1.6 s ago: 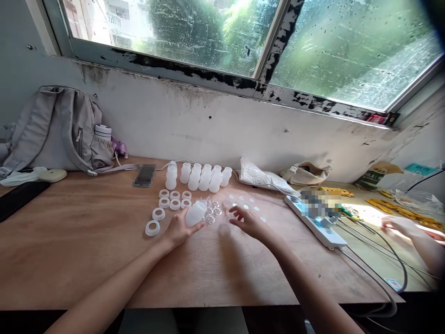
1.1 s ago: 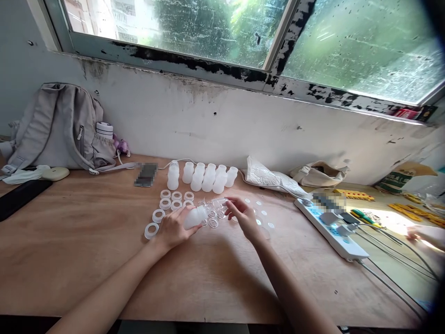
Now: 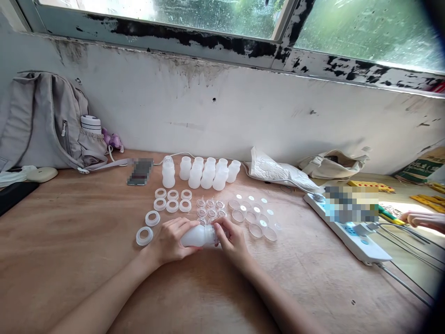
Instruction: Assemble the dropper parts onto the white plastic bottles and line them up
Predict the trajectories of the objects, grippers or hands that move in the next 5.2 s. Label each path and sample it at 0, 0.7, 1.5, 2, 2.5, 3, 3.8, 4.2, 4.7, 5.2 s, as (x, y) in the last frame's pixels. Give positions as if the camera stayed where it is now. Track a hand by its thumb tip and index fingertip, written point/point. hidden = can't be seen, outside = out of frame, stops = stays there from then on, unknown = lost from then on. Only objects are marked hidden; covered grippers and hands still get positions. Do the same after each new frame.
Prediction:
white plastic bottle with collar and teat: (197, 237) (202, 246) (202, 248) (204, 250) (203, 249) (197, 222) (182, 175) stops
clear dome cap: (218, 236) (227, 247) (227, 248) (226, 250) (226, 250) (214, 217) (183, 160) stops
left hand: (199, 247)/(200, 225) (202, 255)/(206, 233) (202, 254)/(207, 235) (203, 255)/(207, 238) (202, 254)/(207, 237) (199, 234)/(194, 212) (172, 206)/(171, 193) (178, 214)/(181, 207) (182, 220)/(186, 209) (184, 221)/(187, 210)
right hand: (215, 226)/(212, 230) (220, 215)/(213, 234) (220, 216)/(212, 236) (217, 219)/(213, 238) (216, 221)/(213, 238) (217, 206)/(212, 211) (182, 164)/(181, 158) (181, 163)/(181, 158) (185, 167)/(184, 158) (218, 214)/(215, 216)

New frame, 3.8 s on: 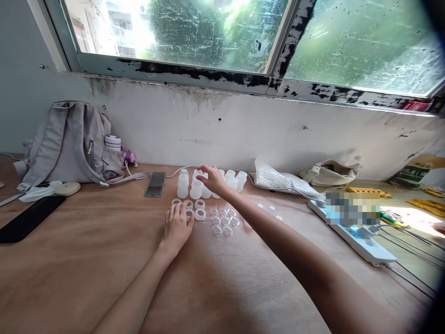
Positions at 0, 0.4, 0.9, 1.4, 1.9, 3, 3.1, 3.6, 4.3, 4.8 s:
white screw collar ring: (200, 214) (200, 214) (200, 214) (200, 214) (200, 214) (213, 236) (213, 237) (220, 231) (219, 237) (217, 239)
clear silicone teat: (227, 230) (227, 230) (227, 230) (227, 230) (229, 230) (224, 234) (223, 235) (225, 228) (222, 235) (220, 237)
left hand: (192, 215)/(190, 203) (197, 222)/(198, 215) (200, 228)/(203, 217) (202, 228)/(204, 218) (204, 225)/(206, 215) (224, 241)/(223, 227) (224, 241)/(223, 227) (221, 237)/(223, 230) (222, 243)/(226, 230) (219, 239)/(219, 234)
right hand: (198, 176)/(196, 171) (196, 175)/(195, 171) (201, 179)/(199, 171) (234, 221)/(231, 223) (232, 231)/(228, 227) (233, 239)/(227, 224) (234, 240)/(226, 226) (229, 231)/(229, 222) (229, 234)/(225, 228) (225, 237)/(221, 233)

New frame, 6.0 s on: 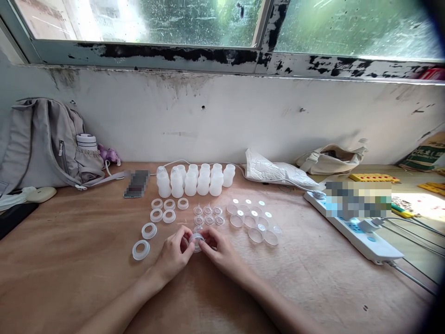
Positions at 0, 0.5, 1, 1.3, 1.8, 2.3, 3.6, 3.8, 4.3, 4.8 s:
white screw collar ring: (197, 242) (197, 239) (197, 241) (197, 243) (196, 246) (196, 247) (191, 234) stops
left hand: (195, 240)/(193, 241) (197, 242)/(197, 235) (196, 245)/(196, 239) (197, 241)/(197, 239) (197, 242)/(193, 246) (196, 240)/(191, 247) (189, 226)/(195, 230) (189, 224)/(195, 229) (193, 229)/(195, 229) (191, 229)/(195, 227)
right hand: (199, 241)/(198, 240) (200, 241)/(198, 234) (202, 246)/(199, 238) (199, 240)/(197, 238) (197, 241)/(197, 245) (198, 241)/(196, 247) (200, 236)/(203, 244) (201, 237)/(203, 244) (206, 233)/(207, 240) (206, 234)/(207, 240)

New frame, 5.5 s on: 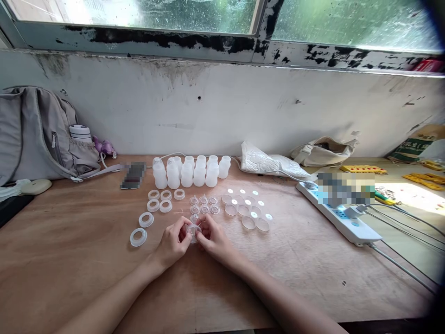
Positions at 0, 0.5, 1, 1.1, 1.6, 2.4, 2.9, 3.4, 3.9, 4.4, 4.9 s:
white plastic bottle: (186, 176) (186, 176) (186, 176) (186, 176) (186, 176) (189, 178) (173, 218) (175, 219) (177, 213) (186, 217) (191, 220)
white screw collar ring: (193, 232) (184, 228) (187, 241) (189, 243) (215, 231) (220, 222) (219, 220) (172, 206) (182, 201) (202, 211) (208, 209)
clear silicone teat: (194, 231) (187, 225) (190, 237) (191, 240) (217, 229) (223, 221) (220, 217) (174, 202) (187, 197) (208, 209) (216, 206)
left hand: (191, 232)/(192, 230) (186, 227)/(183, 226) (188, 236)/(187, 234) (189, 236)/(188, 235) (183, 216)/(185, 210) (190, 172)/(188, 173) (169, 211)/(174, 213) (174, 229)/(176, 203) (176, 225)/(179, 200) (188, 225)/(189, 208) (196, 222)/(197, 214)
right hand: (196, 233)/(196, 227) (197, 229)/(194, 215) (195, 237)/(195, 233) (195, 239)/(196, 235) (222, 215)/(222, 226) (225, 210)/(225, 218) (220, 207)/(222, 213) (170, 197)/(179, 202) (188, 193)/(192, 197) (212, 205)/(210, 207) (221, 198)/(221, 207)

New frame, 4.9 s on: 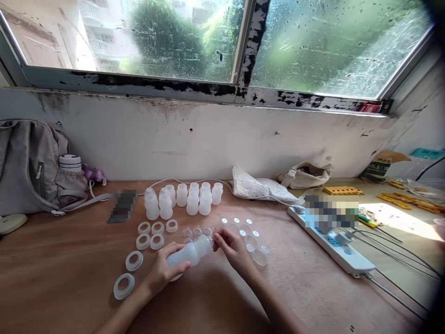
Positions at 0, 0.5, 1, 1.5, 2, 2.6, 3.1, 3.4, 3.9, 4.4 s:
white plastic bottle: (184, 258) (182, 258) (180, 256) (180, 261) (180, 262) (187, 263) (188, 263) (189, 263) (192, 277) (178, 246)
white screw collar ring: (203, 246) (200, 249) (200, 248) (200, 253) (200, 254) (201, 250) (202, 248) (200, 245) (203, 259) (192, 233)
clear silicone teat: (211, 242) (207, 247) (207, 246) (206, 250) (206, 251) (207, 246) hidden hidden hidden (199, 228)
left hand: (190, 262)/(191, 251) (186, 267)/(188, 246) (185, 266)/(186, 245) (184, 272)/(188, 247) (184, 272)/(187, 247) (197, 274)/(191, 249) (196, 274)/(194, 266) (202, 277)/(197, 256) (205, 285)/(200, 279) (182, 252)/(177, 232)
right hand: (216, 233)/(216, 242) (210, 238)/(215, 252) (210, 241)/(210, 246) (208, 241)/(220, 256) (208, 244)/(216, 256) (202, 249)/(202, 249) (195, 245)/(192, 238) (195, 236)/(199, 233) (194, 247)/(197, 237) (219, 225)/(221, 222)

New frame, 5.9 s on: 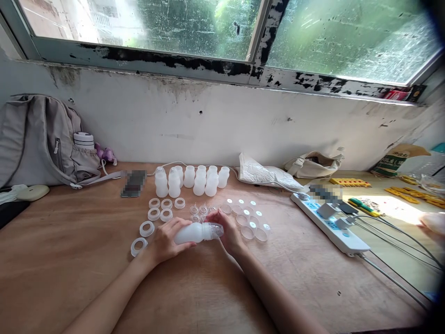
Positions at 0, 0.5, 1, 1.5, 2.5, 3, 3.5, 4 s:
white plastic bottle: (190, 234) (190, 243) (191, 244) (184, 219) (186, 185) stops
white screw collar ring: (207, 231) (208, 243) (209, 244) (197, 212) (186, 175) stops
clear silicone teat: (214, 231) (215, 243) (216, 245) (203, 210) hidden hidden hidden hidden
clear dome cap: (218, 231) (218, 243) (218, 245) (206, 209) (186, 170) stops
left hand: (193, 244)/(193, 224) (193, 254)/(195, 233) (193, 256)/(196, 234) (187, 227)/(180, 208) (167, 217)/(167, 210) (167, 218)/(167, 210) (166, 217)/(166, 209) (150, 246)/(154, 231)
right hand: (220, 209)/(210, 219) (209, 219)/(205, 233) (206, 225)/(206, 236) (207, 205)/(206, 204) (184, 171)/(183, 167) (188, 174)/(184, 167) (200, 219)/(197, 220) (199, 232)/(198, 227)

